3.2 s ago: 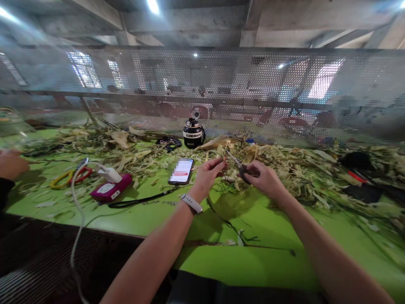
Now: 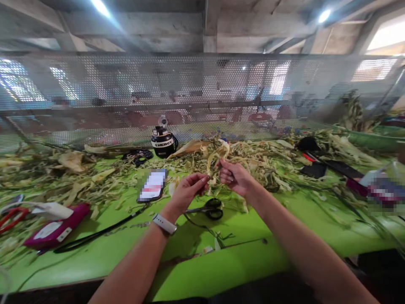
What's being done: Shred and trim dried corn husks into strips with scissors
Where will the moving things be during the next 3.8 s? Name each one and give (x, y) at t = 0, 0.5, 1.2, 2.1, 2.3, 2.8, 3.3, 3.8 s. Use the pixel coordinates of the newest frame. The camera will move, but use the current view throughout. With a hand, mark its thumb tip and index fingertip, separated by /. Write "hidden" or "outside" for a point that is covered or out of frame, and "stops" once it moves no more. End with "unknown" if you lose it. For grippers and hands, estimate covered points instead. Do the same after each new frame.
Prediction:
shredded dried corn husk: (213, 164) (213, 164) (205, 178) (210, 180) (219, 183) (223, 187) (209, 174) (214, 166)
left hand: (209, 180)/(208, 181) (198, 173)/(198, 172) (202, 176)/(201, 176) (202, 173)/(206, 177) (185, 168)/(173, 154) (214, 183)/(215, 188) (201, 171)/(202, 176) (216, 184)/(216, 184)
right hand: (220, 159)/(221, 167) (238, 147)/(237, 148) (212, 172)/(204, 160) (210, 179)/(210, 182) (215, 175)/(214, 178) (217, 170)/(213, 166) (212, 178)/(214, 182) (210, 175)/(217, 179)

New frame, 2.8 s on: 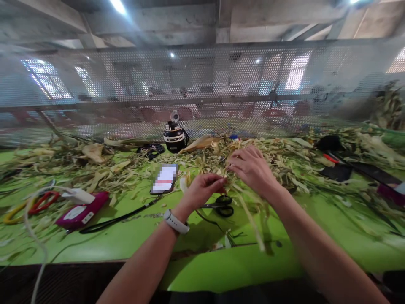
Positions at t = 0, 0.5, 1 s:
shredded dried corn husk: (235, 185) (221, 171) (226, 163)
left hand: (226, 181)/(227, 185) (213, 167)/(213, 172) (228, 181)/(228, 181)
right hand: (229, 167)/(226, 163) (224, 175)/(226, 179) (222, 171)/(229, 177)

